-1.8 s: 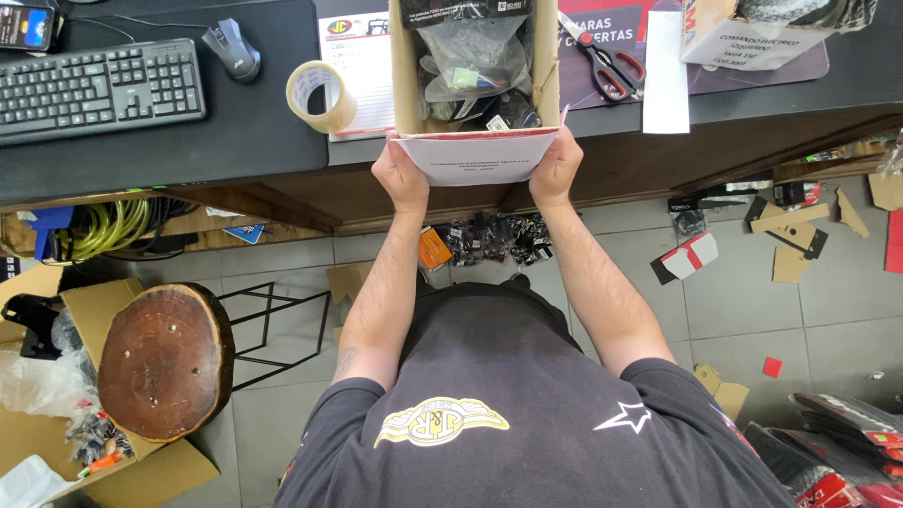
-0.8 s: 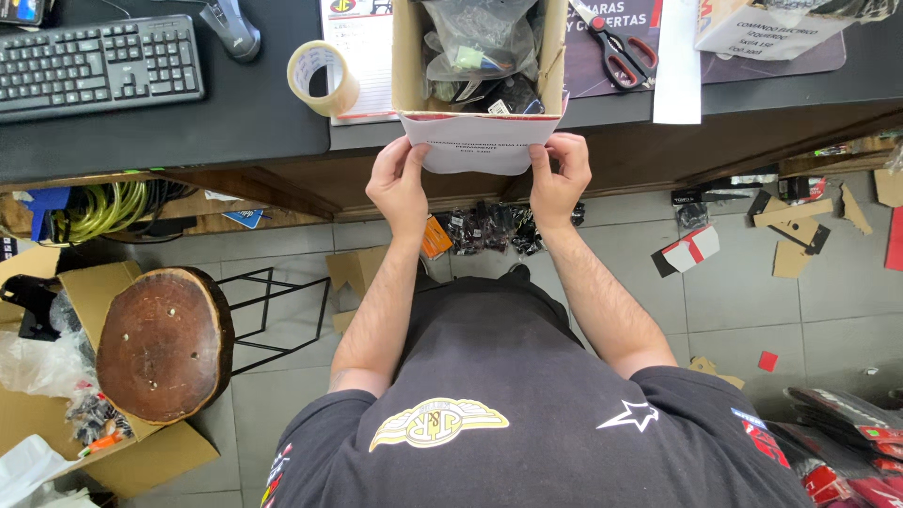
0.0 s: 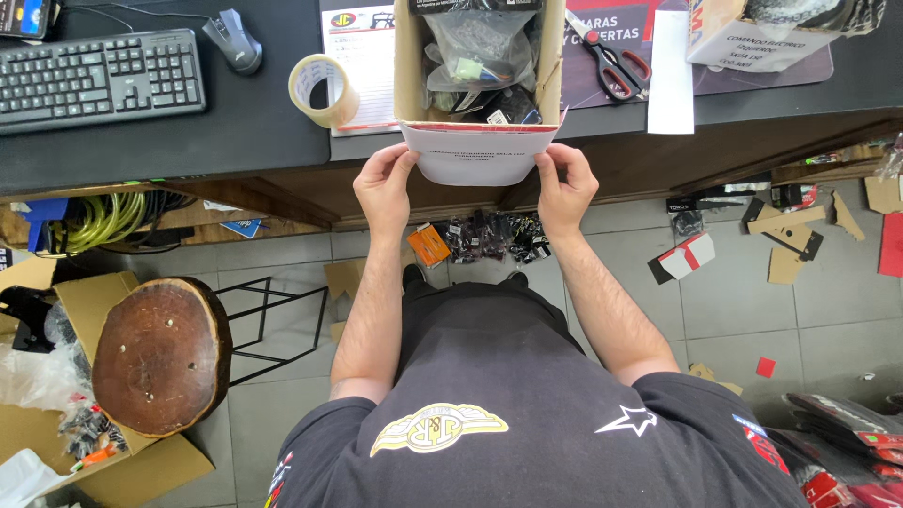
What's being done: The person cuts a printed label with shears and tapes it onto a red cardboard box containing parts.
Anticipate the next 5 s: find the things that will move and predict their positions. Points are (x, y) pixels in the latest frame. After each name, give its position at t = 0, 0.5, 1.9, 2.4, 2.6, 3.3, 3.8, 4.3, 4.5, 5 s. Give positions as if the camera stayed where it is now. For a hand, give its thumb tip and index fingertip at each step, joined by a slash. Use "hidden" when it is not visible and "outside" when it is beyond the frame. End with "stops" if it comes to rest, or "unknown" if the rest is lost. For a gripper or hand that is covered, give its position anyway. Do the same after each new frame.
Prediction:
white printed paper label: (477, 155) (481, 151) (478, 108) (546, 92) (515, 124) (426, 113) (505, 139) (523, 126) (527, 120) (525, 119)
red cardboard box of parts: (478, 65) (478, 65) (478, 65) (478, 65) (478, 65) outside outside stops
red and black scissors: (607, 61) (607, 61) (607, 61) (607, 61) (607, 61) (607, 61) (599, 55) (641, 121) (614, 220) (558, 271)
left hand: (417, 150)/(410, 145) (420, 147)/(414, 141) (420, 105)/(419, 111) (471, 178)/(440, 147) (509, 215)/(489, 171) (454, 183)/(453, 177) (508, 195)/(495, 178) (540, 173)/(529, 186) (557, 174)/(546, 182) (555, 181)/(545, 186)
right hand: (538, 151)/(543, 148) (539, 148)/(546, 148) (547, 104)/(549, 111) (600, 134)/(603, 134) (585, 147)/(591, 146) (513, 53)/(522, 35) (608, 77)/(624, 63) (625, 133)/(625, 155) (589, 237)/(589, 244) (540, 295)/(537, 296)

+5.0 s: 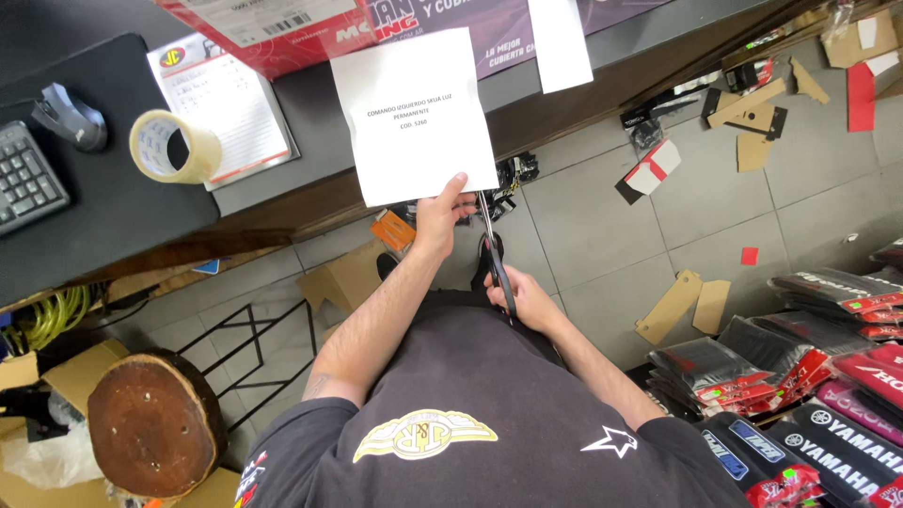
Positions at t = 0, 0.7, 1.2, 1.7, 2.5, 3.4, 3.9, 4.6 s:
white printed paper label: (415, 117) (410, 119) (409, 119) (409, 119) (407, 121) (418, 128) (425, 130) (430, 133)
red and black scissors: (497, 261) (486, 248) (482, 240) (479, 240) (478, 238) (479, 235) (483, 231) (485, 226)
left hand: (464, 176)/(460, 179) (472, 183)/(468, 194) (469, 185)/(466, 196) (470, 184)/(467, 196) (467, 186)/(467, 195) (474, 193)/(472, 204) (478, 201)/(471, 211) (479, 206)/(470, 218)
right hand: (484, 291)/(486, 288) (473, 271)/(476, 273) (469, 265)/(473, 270) (468, 265)/(473, 271) (470, 256)/(475, 277) (470, 248)/(472, 265) (473, 243)/(472, 260) (474, 236)/(474, 256)

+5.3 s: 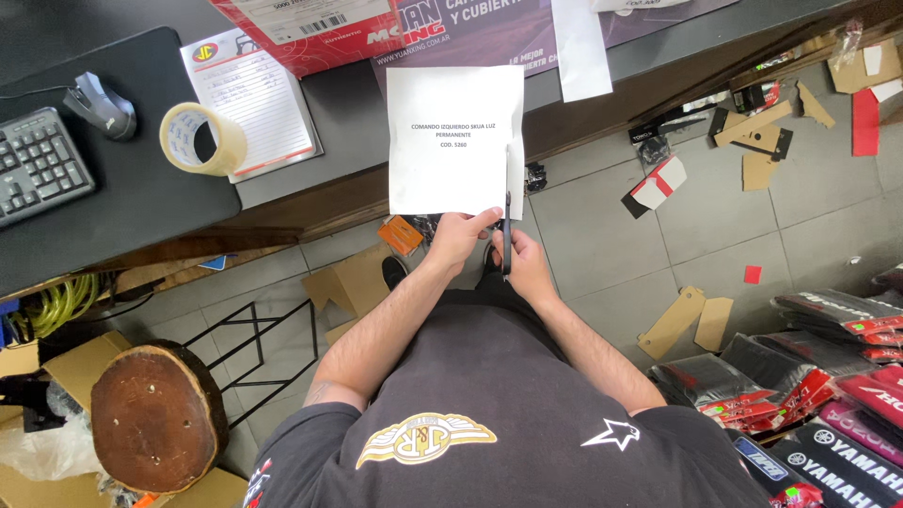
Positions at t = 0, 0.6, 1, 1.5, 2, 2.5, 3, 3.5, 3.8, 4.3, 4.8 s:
white printed paper label: (454, 141) (459, 144) (462, 145) (461, 149) (459, 153) (457, 155) (452, 148) (443, 132) (438, 122) (426, 114) (396, 142)
red and black scissors: (508, 223) (511, 213) (516, 205) (518, 197) (517, 189) (516, 182) (513, 164) (504, 142) (499, 131) (493, 118) (517, 86)
left hand: (500, 213)/(491, 220) (514, 217)/(503, 219) (512, 221)/(501, 215) (508, 224)/(496, 219) (509, 229)/(495, 216) (510, 226)/(493, 206) (509, 217)/(491, 198) (499, 204)/(481, 192) (492, 195)/(474, 185) (484, 193)/(467, 184) (440, 210)/(437, 212)
right hand: (493, 232)/(493, 253) (497, 226)/(498, 245) (502, 222)/(504, 236) (509, 215)/(508, 230) (507, 210)/(504, 225) (507, 203)/(504, 218) (505, 186)/(501, 202) (493, 162)/(491, 181) (490, 149)/(489, 168) (483, 130)/(485, 153) (505, 84)/(502, 111)

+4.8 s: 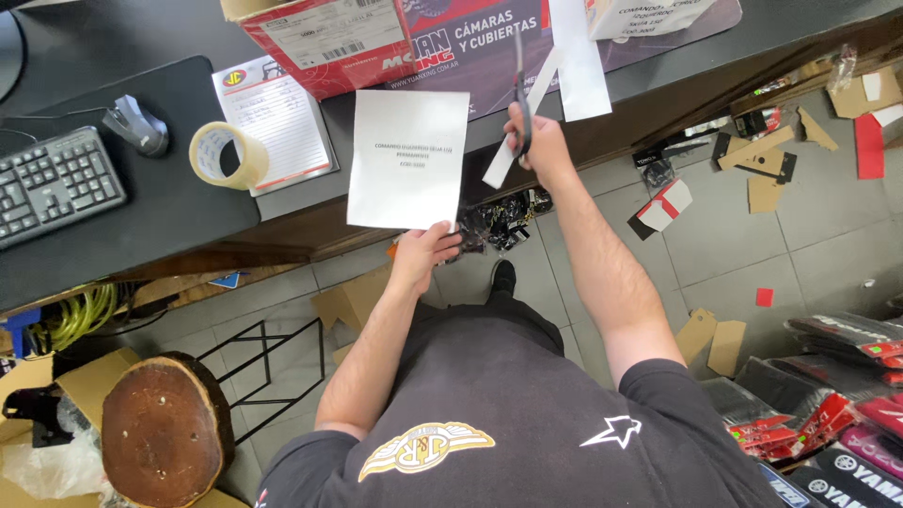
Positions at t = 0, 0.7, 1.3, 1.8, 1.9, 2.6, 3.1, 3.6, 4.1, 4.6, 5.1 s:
white printed paper label: (408, 159) (388, 162) (451, 208) (463, 146) (461, 146) (464, 133) (457, 133) stops
red and black scissors: (522, 107) (536, 127) (534, 187) (542, 149) (541, 152) (516, 263) (519, 250) (515, 245) stops
left hand: (449, 223)/(446, 226) (395, 248)/(388, 243) (402, 155)/(410, 144) (467, 217)/(478, 223) (479, 209)/(483, 218) (507, 188)/(502, 200) (496, 188)/(493, 191) (495, 190)/(494, 192) (494, 189)/(492, 192) (497, 192)/(494, 196) (498, 197)/(495, 202)
right hand: (511, 105)/(507, 130) (513, 160)/(517, 156) (501, 218)/(511, 208) (511, 166)/(520, 169) (513, 167)/(521, 172) (508, 280)/(506, 299) (505, 263)/(510, 287) (500, 257)/(505, 282) stops

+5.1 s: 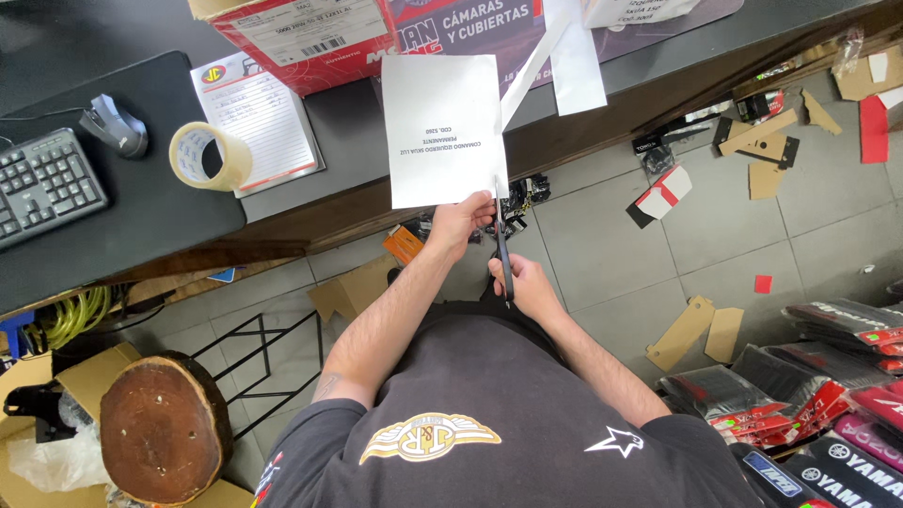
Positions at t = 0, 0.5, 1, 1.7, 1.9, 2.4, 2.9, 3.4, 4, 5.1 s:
white printed paper label: (444, 131) (449, 132) (449, 134) (451, 136) (449, 136) (453, 141) (455, 144) (453, 144) (450, 144) (447, 151)
red and black scissors: (502, 244) (503, 241) (501, 239) (503, 232) (502, 231) (505, 229) (507, 219) (506, 207) (505, 200) (506, 195)
left hand: (490, 194)/(487, 198) (492, 196)/(491, 202) (492, 196)/(489, 208) (493, 201)/(487, 213) (493, 201)/(487, 214) (496, 206)/(489, 218) (496, 211)/(489, 220) (495, 210)/(487, 218) (492, 213)/(484, 219) (495, 218)/(485, 223)
right hand: (486, 258)/(496, 286) (486, 254)/(493, 283) (488, 250)/(493, 276) (489, 243)/(496, 269) (489, 241)/(496, 269) (491, 235)/(498, 263) (492, 227)/(498, 254) (491, 218)/(497, 244) (490, 217)/(497, 236) (493, 220)/(500, 234)

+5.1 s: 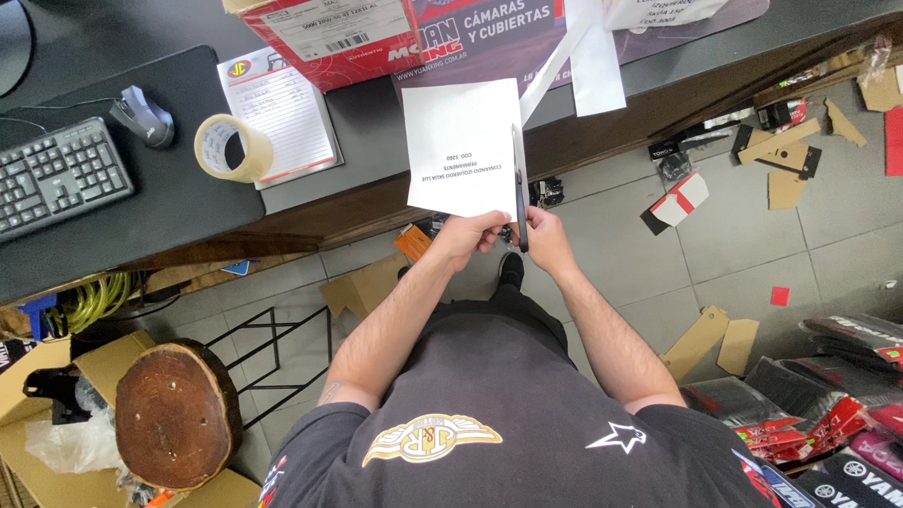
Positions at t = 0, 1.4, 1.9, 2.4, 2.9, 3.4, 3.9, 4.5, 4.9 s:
white printed paper label: (463, 150) (469, 158) (466, 158) (464, 159) (458, 152) (419, 137) (413, 135) stops
red and black scissors: (521, 195) (524, 182) (523, 170) (520, 162) (537, 133) (529, 202) (517, 217) (498, 247) (491, 240)
left hand: (509, 217)/(498, 222) (512, 229)/(501, 229) (512, 231)/(502, 231) (510, 229)/(498, 229) (497, 223)/(485, 226) (387, 209)/(388, 213) (381, 200)/(396, 203) (474, 175)/(473, 183) (473, 174)/(473, 182)
right hand: (506, 219)/(513, 234) (517, 205)/(512, 216) (517, 193)/(512, 205) (516, 183)/(512, 198) (520, 147)/(520, 170) (516, 216)/(518, 234) (504, 230)/(506, 247) (485, 254)/(493, 277) (478, 249)/(489, 271)

